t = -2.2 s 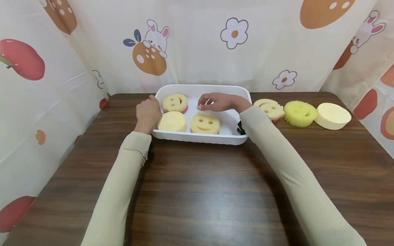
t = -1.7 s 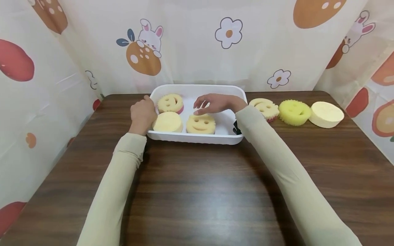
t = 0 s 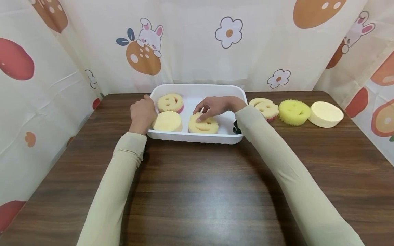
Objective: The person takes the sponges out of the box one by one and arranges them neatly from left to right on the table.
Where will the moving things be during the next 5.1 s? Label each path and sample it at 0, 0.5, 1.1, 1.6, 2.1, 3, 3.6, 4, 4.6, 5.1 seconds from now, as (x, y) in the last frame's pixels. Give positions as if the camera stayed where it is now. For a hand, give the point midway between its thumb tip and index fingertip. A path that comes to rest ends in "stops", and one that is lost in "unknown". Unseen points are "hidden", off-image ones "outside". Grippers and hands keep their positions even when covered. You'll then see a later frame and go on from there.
yellow and pink smiley sponge: (203, 124) (203, 124) (202, 124) (201, 120) (198, 113) (206, 104) (216, 103) (223, 102) (241, 103) (255, 110)
right hand: (195, 119) (195, 119) (195, 117) (196, 111) (195, 102) (201, 94) (211, 93) (219, 92) (237, 92) (249, 98)

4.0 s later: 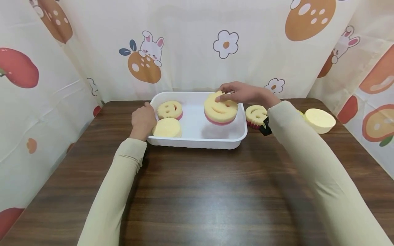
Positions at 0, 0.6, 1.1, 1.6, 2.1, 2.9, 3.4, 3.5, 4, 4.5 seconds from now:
yellow and pink smiley sponge: (220, 109) (238, 110) (251, 116) (259, 124) (262, 127) (266, 129) (264, 135) (264, 135) (263, 139) (262, 139)
right hand: (217, 99) (234, 99) (246, 105) (254, 114) (258, 115) (262, 118) (261, 123) (260, 124) (259, 127) (258, 127)

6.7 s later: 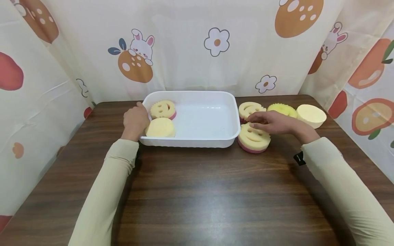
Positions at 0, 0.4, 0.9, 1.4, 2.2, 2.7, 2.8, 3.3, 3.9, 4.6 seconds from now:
right hand: (250, 124) (250, 122) (250, 117) (247, 107) (228, 95) (219, 90) (217, 90) (206, 88) (193, 87) (185, 92)

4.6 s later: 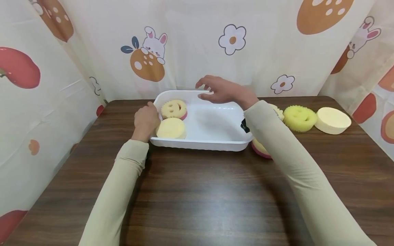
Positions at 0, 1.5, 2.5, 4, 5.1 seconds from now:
right hand: (197, 92) (188, 106) (179, 114) (175, 108) (174, 107)

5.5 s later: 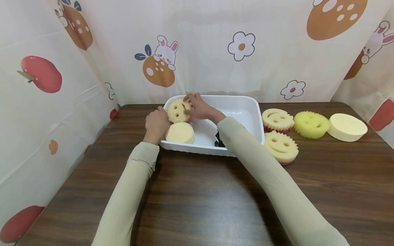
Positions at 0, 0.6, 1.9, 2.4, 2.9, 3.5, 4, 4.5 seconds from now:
yellow and pink smiley sponge: (179, 111) (179, 111) (189, 109) (187, 107) (196, 101) (214, 100) (221, 100) (229, 101)
right hand: (184, 106) (184, 105) (194, 99) (193, 96) (202, 90) (221, 89) (230, 89) (238, 90)

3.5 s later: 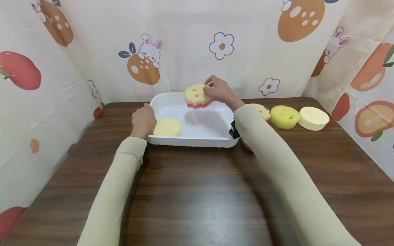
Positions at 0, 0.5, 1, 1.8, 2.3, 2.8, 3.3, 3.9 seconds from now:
yellow and pink smiley sponge: (198, 96) (205, 96) (211, 97) (225, 99) (242, 100) (254, 105) (261, 108) (271, 111)
right hand: (205, 86) (213, 86) (220, 86) (235, 88) (253, 89) (264, 93) (273, 96) (283, 100)

